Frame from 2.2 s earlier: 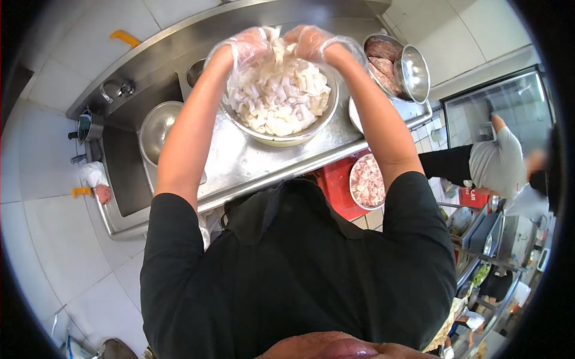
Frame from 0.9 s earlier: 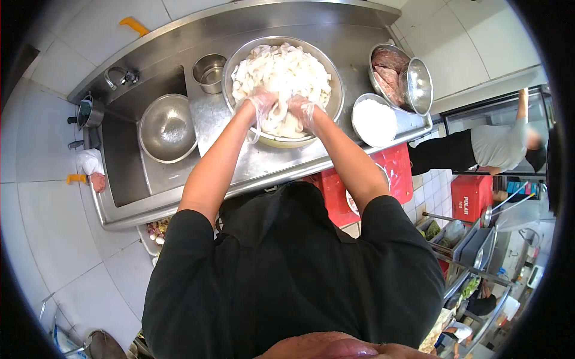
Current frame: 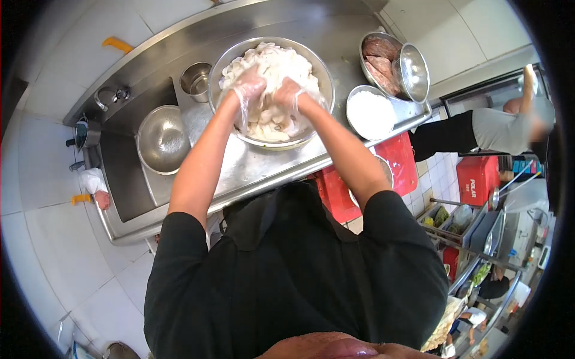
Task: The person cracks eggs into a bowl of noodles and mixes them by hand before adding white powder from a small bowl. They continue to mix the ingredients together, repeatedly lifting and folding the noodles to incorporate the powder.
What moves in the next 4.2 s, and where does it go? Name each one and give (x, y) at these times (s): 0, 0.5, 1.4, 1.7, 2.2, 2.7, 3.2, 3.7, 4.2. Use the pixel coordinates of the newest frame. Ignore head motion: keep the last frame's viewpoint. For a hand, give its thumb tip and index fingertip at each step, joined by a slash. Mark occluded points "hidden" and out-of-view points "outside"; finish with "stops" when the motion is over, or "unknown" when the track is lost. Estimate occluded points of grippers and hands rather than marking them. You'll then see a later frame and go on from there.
pile of white noodles: (271, 85) (270, 91) (262, 93) (262, 93) (262, 93) (262, 93) (262, 93) (262, 93) (273, 95)
small bowl of white powder: (371, 113) (371, 113) (385, 113) (380, 115) (371, 113) (364, 113) stops
left hand: (267, 81)/(264, 70) (258, 98)/(245, 85) (363, 117)/(360, 113) (359, 127)/(355, 125) (368, 105)/(355, 98) (364, 100)/(363, 106) (375, 100)/(375, 101) (330, 59)/(332, 62) (262, 72)/(253, 76)
right hand: (269, 104)/(278, 92) (300, 117)/(308, 90) (399, 129)/(395, 125) (403, 137)/(398, 132) (385, 120)/(383, 119) (381, 114)/(374, 104) (389, 117)/(383, 107) (358, 67)/(350, 63) (274, 67)/(279, 68)

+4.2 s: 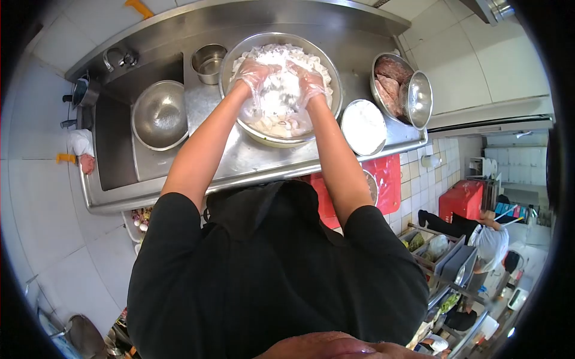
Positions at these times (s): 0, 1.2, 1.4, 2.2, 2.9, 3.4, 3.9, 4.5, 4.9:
left hand: (279, 66)/(268, 68) (370, 118)/(359, 115) (371, 116)/(355, 117) (383, 106)/(380, 101) (285, 64)/(271, 62) (260, 74)/(244, 76) (284, 87)/(274, 97) (260, 100)/(249, 97) (278, 96)/(272, 101)
right hand: (292, 64)/(295, 66) (386, 119)/(385, 117) (378, 117)/(378, 115) (389, 110)/(383, 100) (312, 60)/(315, 54) (297, 75)/(312, 66) (288, 84)/(287, 86) (306, 114)/(319, 113) (282, 113)/(283, 110)

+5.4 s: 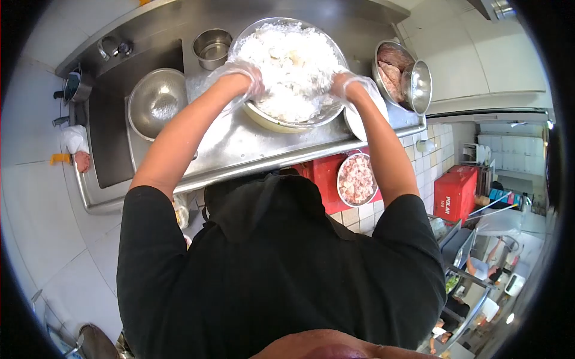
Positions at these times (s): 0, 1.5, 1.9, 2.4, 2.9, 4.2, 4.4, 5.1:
left hand: (260, 88)/(254, 81) (291, 110)/(285, 103) (265, 57)/(260, 56) (289, 111)/(283, 112) (288, 79)/(283, 76) (290, 81)/(277, 78) (295, 113)/(287, 110) (295, 87)/(289, 84)
right hand: (328, 91)/(332, 88) (310, 91)/(311, 90) (299, 75)/(302, 72) (323, 86)/(321, 82) (303, 80)/(303, 79) (313, 71)/(314, 61) (314, 58)/(308, 45) (317, 72)/(310, 76)

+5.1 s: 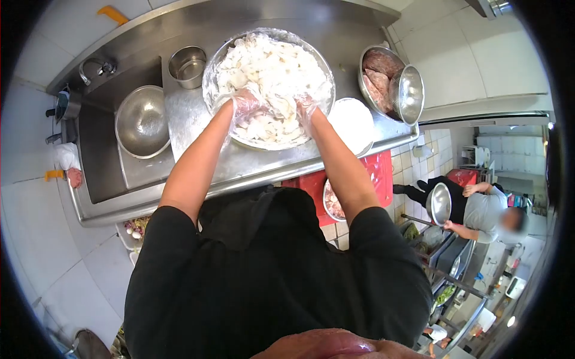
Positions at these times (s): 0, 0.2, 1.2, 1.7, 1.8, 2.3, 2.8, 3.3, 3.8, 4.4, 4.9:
left hand: (266, 105)/(261, 103) (247, 84)/(242, 81) (251, 76)/(243, 76) (264, 126)/(258, 127) (270, 119)/(264, 117) (252, 76)/(242, 71) (247, 120)/(240, 114) (241, 120)/(233, 114) (260, 86)/(259, 89) (237, 115)/(232, 112) (255, 87)/(259, 87)
right hand: (289, 88)/(283, 92) (277, 78)/(282, 68) (289, 90)/(291, 79) (300, 89)/(295, 82) (293, 98)/(292, 92) (283, 85)/(288, 73) (321, 92)/(324, 70) (305, 119)/(309, 104) (279, 103)/(271, 106) (292, 133)/(294, 129) (270, 113)/(270, 109)

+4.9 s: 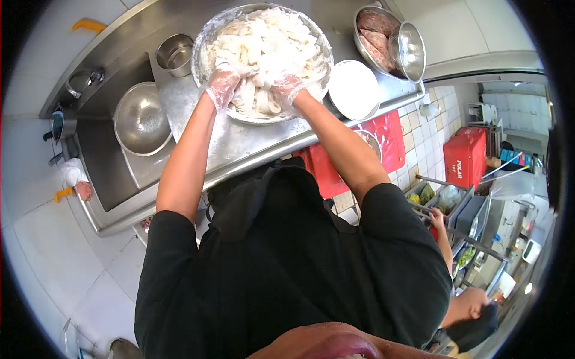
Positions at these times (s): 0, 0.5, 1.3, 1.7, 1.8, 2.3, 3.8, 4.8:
left hand: (248, 61)/(252, 60) (255, 102)/(247, 99) (258, 50)/(254, 47) (238, 88)/(231, 87) (244, 83)/(236, 84) (254, 56)/(256, 58) (241, 82)/(236, 83) (254, 52)/(250, 48)
right hand: (268, 85)/(268, 81) (290, 42)/(291, 36) (294, 54)/(293, 54) (295, 96)/(291, 88) (295, 102)/(292, 94) (278, 64)/(277, 61) (289, 40)/(288, 34) (287, 41)/(289, 30)

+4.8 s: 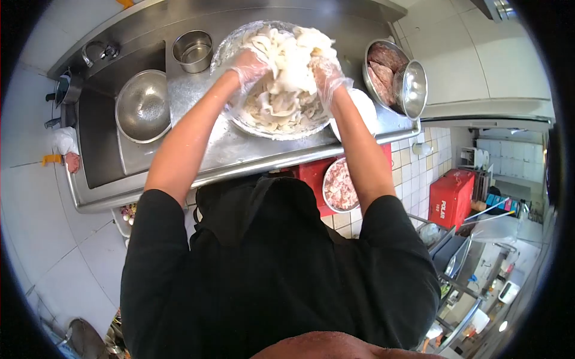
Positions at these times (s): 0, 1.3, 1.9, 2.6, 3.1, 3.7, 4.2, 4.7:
pile of white noodles: (287, 70) (278, 77) (278, 67) (272, 73) (274, 78) (279, 73) (270, 77) (289, 70)
left hand: (268, 64)/(265, 60) (239, 98)/(236, 90) (269, 85)/(269, 77) (260, 115)/(250, 112) (283, 103)/(280, 103) (258, 91)/(253, 89) (286, 104)/(279, 107) (279, 57)/(273, 50)
right hand: (302, 59)/(305, 50) (308, 99)/(306, 94) (277, 84)/(273, 84) (316, 70)/(320, 57) (307, 83)/(307, 84) (306, 71)/(316, 64) (304, 61)/(301, 63) (311, 62)/(304, 60)

